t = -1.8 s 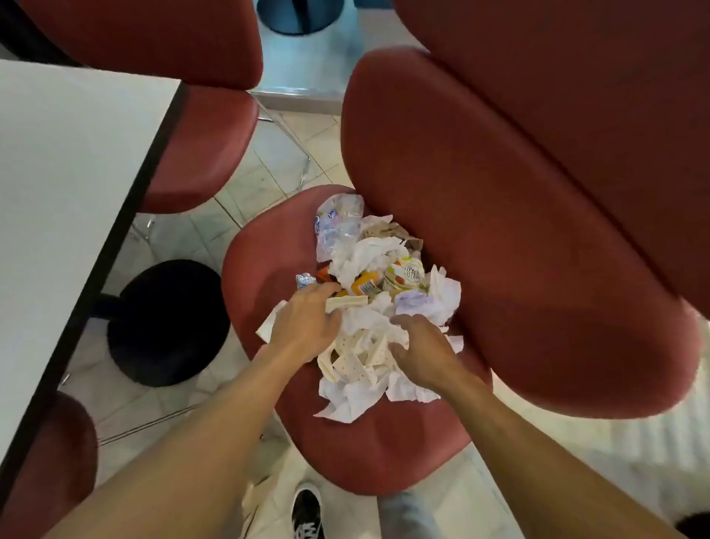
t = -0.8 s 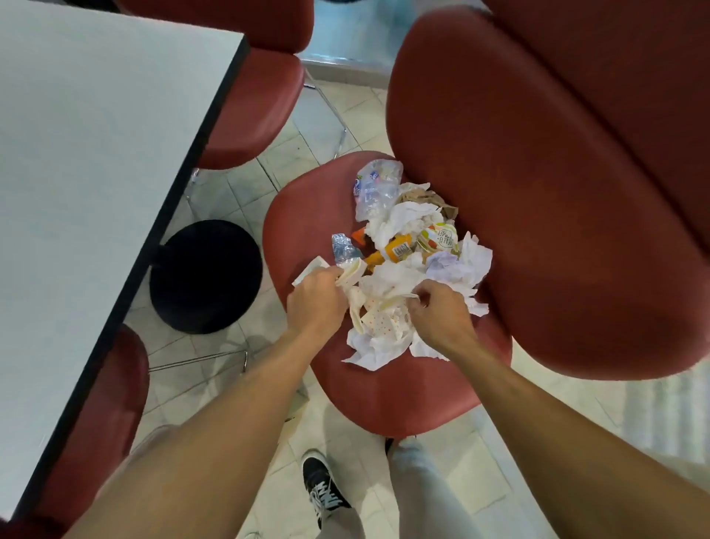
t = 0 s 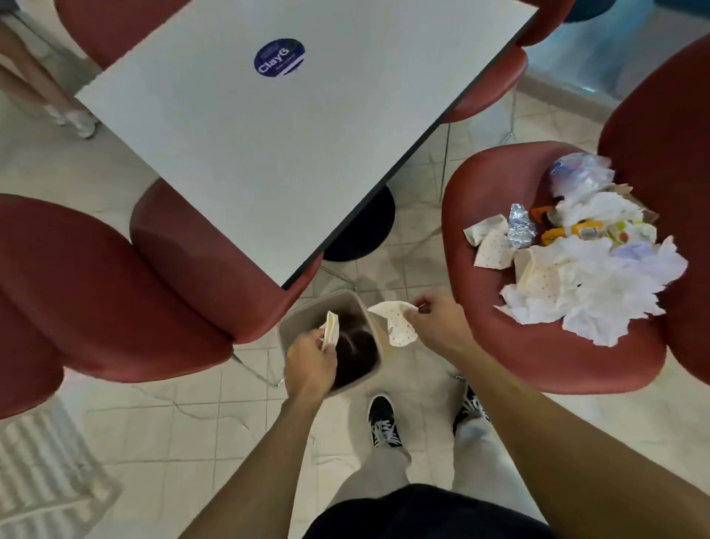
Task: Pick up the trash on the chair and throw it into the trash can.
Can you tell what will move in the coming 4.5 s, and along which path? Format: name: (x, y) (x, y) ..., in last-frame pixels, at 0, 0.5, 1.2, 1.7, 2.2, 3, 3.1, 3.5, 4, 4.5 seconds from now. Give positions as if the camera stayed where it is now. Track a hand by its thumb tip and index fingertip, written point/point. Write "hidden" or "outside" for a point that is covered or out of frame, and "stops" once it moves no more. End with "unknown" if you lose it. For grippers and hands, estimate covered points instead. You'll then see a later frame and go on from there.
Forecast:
dotted paper scrap: hidden hidden (544, 256) (544, 249) (535, 263) (334, 336) (313, 345) hidden hidden hidden
dotted paper scrap: (540, 278) (540, 278) (540, 278) (540, 285) (551, 289) (390, 329) (364, 334) hidden hidden hidden
left hand: (330, 344)/(331, 336) (333, 340)/(329, 325) (500, 279)/(498, 267) (551, 278)/(542, 262) (520, 262)/(521, 255) (326, 340)/(327, 332) (309, 350)/(310, 341) (336, 328)/(336, 321) (463, 249)/(462, 244) (484, 223)/(484, 214)
right hand: (410, 310)/(408, 313) (379, 327)/(384, 319) (555, 288)/(553, 282) (554, 290)/(552, 282) (592, 279)/(578, 273) (410, 318)/(399, 314) (382, 323)/(372, 319) (397, 313)/(388, 311) (522, 254)/(515, 256) (510, 235)/(513, 228)

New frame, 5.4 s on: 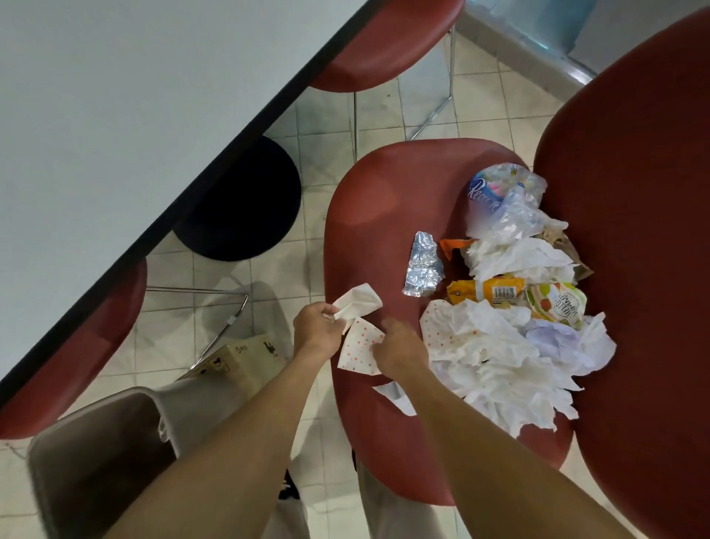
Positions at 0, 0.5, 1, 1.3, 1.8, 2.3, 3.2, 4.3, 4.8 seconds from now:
white folded paper piece: (357, 301) (311, 330) (140, 427) (54, 505) hidden hidden hidden hidden hidden
square dotted paper piece: (361, 348) (349, 362) (213, 438) (123, 494) hidden hidden hidden hidden hidden
dotted paper scrap: (439, 328) (439, 328) (439, 328) (439, 328) (439, 328) (439, 328) (453, 338) (258, 403) (39, 510)
white tissue: hidden hidden hidden hidden (480, 328) (480, 328) (495, 325) (394, 398) (128, 488)
left hand: (341, 321)/(339, 313) (293, 358)/(290, 350) (111, 475)/(95, 456) outside (140, 494)/(130, 476) (368, 391)/(356, 371) (449, 343)/(440, 317) (244, 421)/(232, 379) (28, 534)/(12, 498)
right hand: (378, 340)/(382, 322) (368, 364)/(373, 363) (218, 464)/(220, 469) (96, 528)/(124, 509) (227, 494)/(247, 467) (445, 411)/(455, 386) (526, 358)/(532, 312) (390, 471)/(386, 473) outside/(133, 525)

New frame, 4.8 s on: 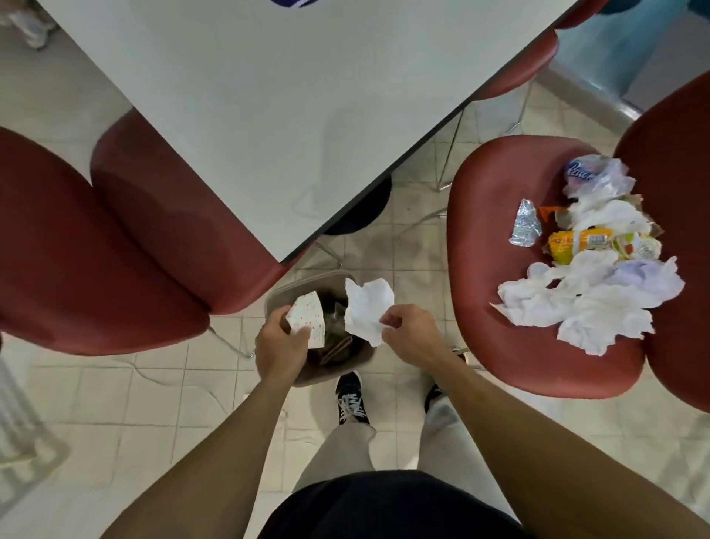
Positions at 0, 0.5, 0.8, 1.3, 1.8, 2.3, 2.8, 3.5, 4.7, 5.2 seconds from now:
white tissue: (367, 309) (334, 321) hidden hidden hidden hidden hidden hidden hidden hidden
white tissue: (530, 302) (530, 302) (530, 302) (530, 302) (523, 309) (543, 290) (515, 295) (528, 299) (308, 316) (309, 327)
white tissue: (605, 317) (605, 317) (605, 317) (605, 317) (605, 317) (605, 317) (605, 317) (609, 316) (362, 304) (330, 313)
left hand: (306, 328)/(291, 308) (323, 332)/(307, 314) (396, 320)/(384, 301) (515, 300)/(518, 283) (504, 298)/(511, 295) (522, 292)/(528, 291) (515, 295)/(523, 279) (521, 291)/(531, 285) (307, 310)/(300, 306) (306, 332)/(289, 308)
right hand: (387, 331)/(379, 324) (376, 334)/(374, 321) (453, 327)/(449, 316) (557, 332)/(556, 317) (539, 321)/(535, 319) (557, 304)/(567, 306) (526, 312)/(511, 303) (566, 335)/(559, 328) (358, 334)/(356, 338) (353, 335)/(341, 331)

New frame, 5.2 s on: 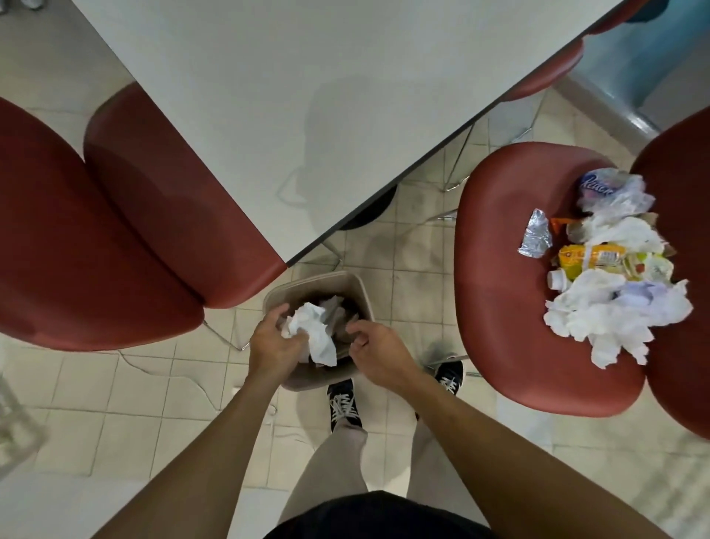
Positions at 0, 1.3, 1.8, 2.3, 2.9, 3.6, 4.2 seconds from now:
white tissue: (608, 330) (635, 319) (627, 295) (577, 289) (553, 292) (360, 306) (316, 325)
white tissue: (591, 289) (591, 289) (591, 289) (579, 288) (567, 290) (398, 306) (336, 322)
left hand: (309, 335)/(292, 308) (599, 305)/(597, 294) (595, 285)/(585, 291) (563, 264)/(555, 283) (541, 266)/(536, 285) (350, 318)/(351, 300) (321, 337)/(311, 309)
right hand: (359, 342)/(346, 336) (641, 333)/(635, 325) (594, 309)/(607, 304) (589, 299)/(605, 259) (601, 294)/(597, 289) (429, 303)/(424, 299) (353, 327)/(342, 310)

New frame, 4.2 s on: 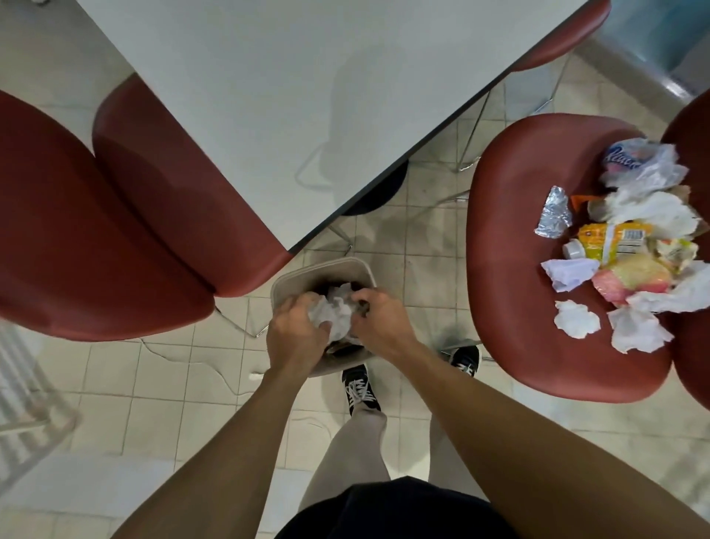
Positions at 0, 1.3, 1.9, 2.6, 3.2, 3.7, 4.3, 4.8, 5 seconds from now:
crumpled lavender paper: (569, 272) (500, 291) (485, 295) (391, 290) (306, 326) hidden hidden hidden hidden
small white tissue wad: (576, 319) (563, 317) (579, 316) (498, 288) (352, 317) hidden hidden hidden hidden
red and yellow snack wrapper: (630, 278) (630, 278) (630, 278) (630, 278) (630, 278) (630, 278) (630, 278) (632, 276) (641, 265)
white and green printed wrapper: (674, 251) (674, 251) (674, 251) (674, 251) (674, 251) (674, 251) (665, 254) (652, 264) (663, 255)
orange-yellow barcode wrapper: (612, 240) (612, 240) (612, 240) (612, 240) (612, 240) (612, 240) (612, 240) (615, 255) (617, 250)
left hand: (328, 324)/(318, 297) (581, 281)/(578, 256) (567, 278)/(557, 276) (448, 285)/(438, 298) (320, 318)/(299, 334) (407, 294)/(399, 291) (643, 271)/(617, 234) (623, 271)/(601, 249) (626, 261)/(606, 259)
right hand: (360, 313)/(348, 296) (583, 332)/(576, 306) (599, 320)/(591, 312) (512, 291)/(508, 284) (361, 317)/(368, 305) (493, 302)/(489, 297) (683, 263)/(703, 240) (681, 264)/(682, 254) (687, 260)/(692, 252)

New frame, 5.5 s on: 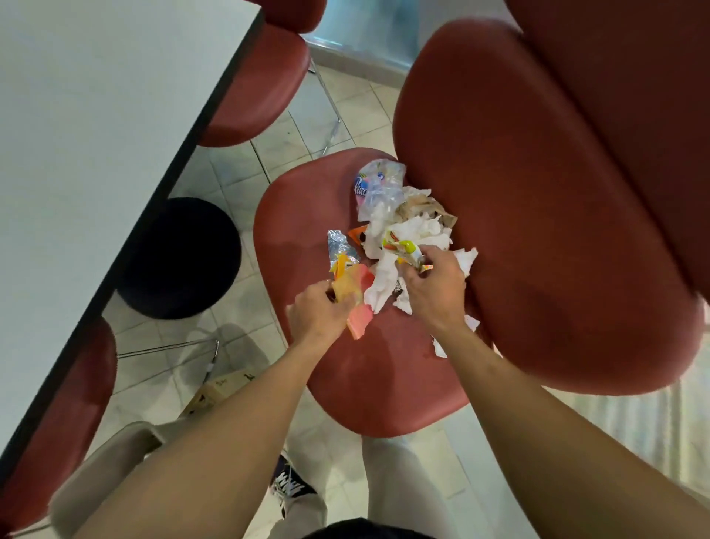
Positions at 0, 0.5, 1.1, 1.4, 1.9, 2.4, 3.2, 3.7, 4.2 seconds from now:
red and yellow snack wrapper: (355, 298) (339, 328) (291, 337) (195, 401) outside (120, 505) (152, 487) stops
white and green printed wrapper: (404, 249) (374, 295) (319, 305) (227, 351) (86, 463) hidden hidden hidden hidden
orange-yellow barcode wrapper: (341, 267) (330, 298) (322, 303) (318, 305) (313, 309) (313, 309) (313, 309) (320, 300) (323, 309)
white bottle cap: (367, 288) (367, 288) (367, 288) (367, 288) (367, 288) (367, 288) (367, 288) (360, 296) (355, 303)
left hand: (354, 291)/(339, 304) (326, 328)/(320, 345) (261, 340)/(260, 363) (134, 418)/(141, 431) outside outside/(49, 536) (287, 379)/(271, 350) (338, 316)/(320, 283) (314, 321)/(318, 308)
right hand: (405, 263)/(409, 252) (373, 314)/(378, 297) (312, 330)/(318, 322) (215, 377)/(224, 375) (61, 506)/(84, 479) (113, 493)/(154, 447) (349, 354)/(356, 328) (360, 306)/(349, 280) (353, 309)/(348, 287)

